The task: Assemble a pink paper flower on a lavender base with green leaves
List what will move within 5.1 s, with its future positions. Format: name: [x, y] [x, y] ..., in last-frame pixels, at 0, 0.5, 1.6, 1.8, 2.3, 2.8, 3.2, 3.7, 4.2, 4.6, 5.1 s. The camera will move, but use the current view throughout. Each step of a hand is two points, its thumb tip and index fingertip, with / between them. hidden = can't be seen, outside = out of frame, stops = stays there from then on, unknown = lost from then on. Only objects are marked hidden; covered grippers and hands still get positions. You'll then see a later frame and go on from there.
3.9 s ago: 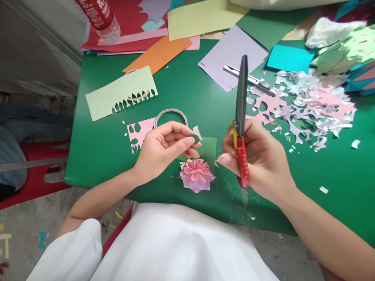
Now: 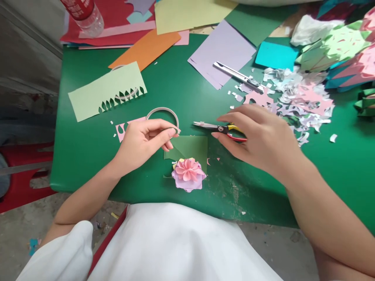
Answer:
small green paper leaf: [190, 154] [191, 161] [191, 155] [190, 156] [191, 156] [193, 159] [193, 158] [191, 153] [185, 144] [182, 146] [184, 148]
small white tape backing piece: hidden hidden [195, 159] [195, 159] [196, 156] [203, 149] [209, 142] [217, 134] [275, 93] hidden hidden
left hand: [176, 131]/[179, 136] [191, 163]/[190, 162] [194, 155]/[184, 153] [192, 160]/[186, 156] [194, 160]/[193, 159] [192, 160]/[194, 161] [192, 160]/[194, 160] [188, 153]/[190, 153] [179, 146]/[186, 144] [176, 142]/[180, 149] [179, 146]/[182, 155]
right hand: [217, 133]/[220, 122] [193, 163]/[194, 165] [197, 160]/[198, 159] [198, 155]/[199, 161] [197, 156]/[202, 158] [197, 158]/[197, 163] [199, 157]/[196, 162] [224, 133]/[221, 140] [285, 89]/[282, 91] [261, 127]/[243, 111] [195, 175]/[189, 146]

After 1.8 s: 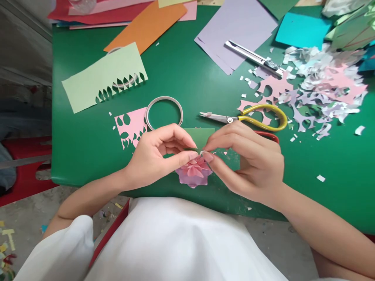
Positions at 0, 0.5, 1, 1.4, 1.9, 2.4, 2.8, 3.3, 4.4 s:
pink paper flower on lavender base: [193, 170] [193, 170] [193, 170] [193, 170] [193, 170] [193, 170] [193, 170] [196, 164] [207, 147]
small green paper leaf: [196, 151] [197, 150] [199, 153] [199, 152] [198, 146] [191, 137] [188, 139] [190, 141] [191, 150]
small white tape backing piece: [202, 154] [203, 151] [212, 142] [219, 135] [228, 125] [296, 77] hidden hidden hidden
left hand: [199, 155]/[191, 150] [200, 154]/[199, 154] [198, 154]/[201, 155] [199, 155]/[200, 154] [194, 147]/[196, 147] [184, 139]/[192, 137] [180, 135]/[185, 143] [184, 139]/[188, 149] [183, 151]/[187, 161]
right hand: [206, 149]/[207, 156] [204, 150]/[210, 153] [203, 152]/[203, 158] [206, 151]/[202, 157] [236, 124]/[233, 132] [311, 71]/[304, 74] [280, 117]/[260, 98] [201, 170]/[196, 139] [214, 160]/[207, 144]

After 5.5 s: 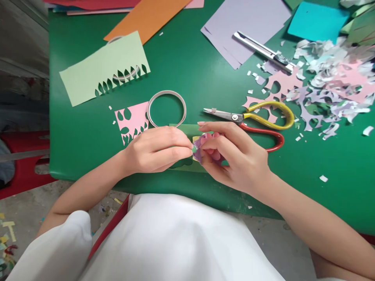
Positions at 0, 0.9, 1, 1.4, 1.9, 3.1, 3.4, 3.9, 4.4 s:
pink paper flower on lavender base: [207, 148] [213, 147] stops
small green paper leaf: [194, 149] hidden hidden hidden hidden [201, 153] [202, 154] [199, 151] [197, 148]
left hand: [186, 149]/[188, 159] [190, 156]/[195, 162] [191, 157]/[196, 164] [192, 159]/[196, 165] [193, 160]/[197, 166] [197, 157]/[194, 162] [200, 154]/[194, 159] [192, 149]/[197, 154] [195, 150]/[192, 150]
right hand: [203, 150]/[201, 151] [214, 151]/[215, 141] [213, 152]/[214, 146] [215, 160]/[217, 158] [211, 153]/[213, 156] [212, 153]/[210, 158] [212, 153]/[210, 158] [216, 157]/[213, 155] [202, 166]/[207, 151]

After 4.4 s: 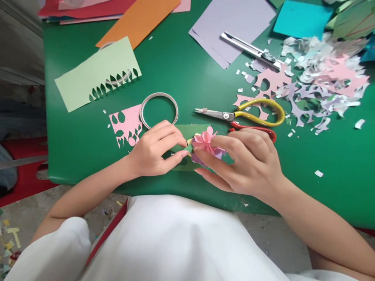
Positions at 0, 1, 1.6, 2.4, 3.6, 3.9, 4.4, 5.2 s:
pink paper flower on lavender base: [206, 145] [208, 142] [205, 141] [227, 72] stops
small green paper leaf: [189, 148] [190, 142] [185, 140] [207, 69] [207, 66] stops
thin white tape roll: [159, 112] [159, 112] [164, 105] [164, 103] stops
left hand: [188, 149]/[185, 149] [161, 128]/[165, 126] [166, 123]/[166, 127] [166, 123]/[176, 123] [177, 144]/[174, 141] [174, 142]/[178, 144] [174, 140]/[179, 135] [169, 134]/[174, 134]
right hand: [195, 165]/[199, 150] [207, 150]/[209, 120] [200, 153]/[208, 121] [220, 92]/[238, 50] [226, 112]/[221, 108] [251, 126]/[246, 111] [210, 109]/[207, 109] [193, 109]/[189, 115]

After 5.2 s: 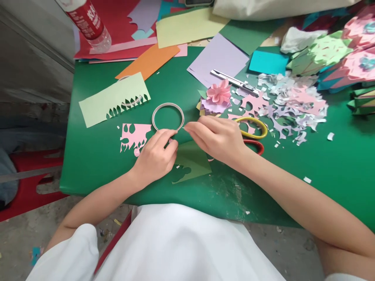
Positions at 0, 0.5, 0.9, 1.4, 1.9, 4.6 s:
red and yellow scissors: [240, 131] [240, 131] [240, 131] [226, 133] hidden [221, 173]
dark green paper sheet with cut edge: [190, 160] [190, 160] [190, 160] [186, 157] [190, 141] [178, 158]
left hand: [173, 145]/[177, 145] [171, 145]/[178, 141] [171, 144]/[178, 142] [172, 145]/[175, 149] [169, 139]/[166, 146] [192, 173]/[180, 205]
right hand: [193, 125]/[190, 130] [185, 126]/[183, 131] [206, 131]/[191, 126] [242, 141]/[235, 131] unknown

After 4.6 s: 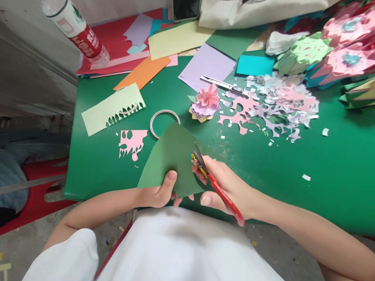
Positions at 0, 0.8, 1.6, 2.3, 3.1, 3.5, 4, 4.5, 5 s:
red and yellow scissors: [206, 172] [206, 169] [207, 163] [209, 162] [209, 160] [208, 160] [202, 167] [201, 175] [208, 168]
dark green paper sheet with cut edge: [172, 160] [176, 162] [172, 154] [165, 149] [159, 141] [161, 131] [155, 134] [149, 137] [160, 128]
left hand: [183, 173]/[175, 207] [186, 176]/[174, 208] [171, 167]/[173, 189] [161, 160]/[165, 143] [154, 147]/[158, 142] [151, 138]/[150, 129] unknown
right hand: [199, 203]/[198, 177] [207, 195]/[199, 176] [208, 187]/[209, 177] [207, 181]/[216, 175] [203, 177]/[223, 175] [201, 177]/[221, 175] [202, 178]/[203, 184] [198, 191]/[201, 188] [224, 200]/[200, 182]

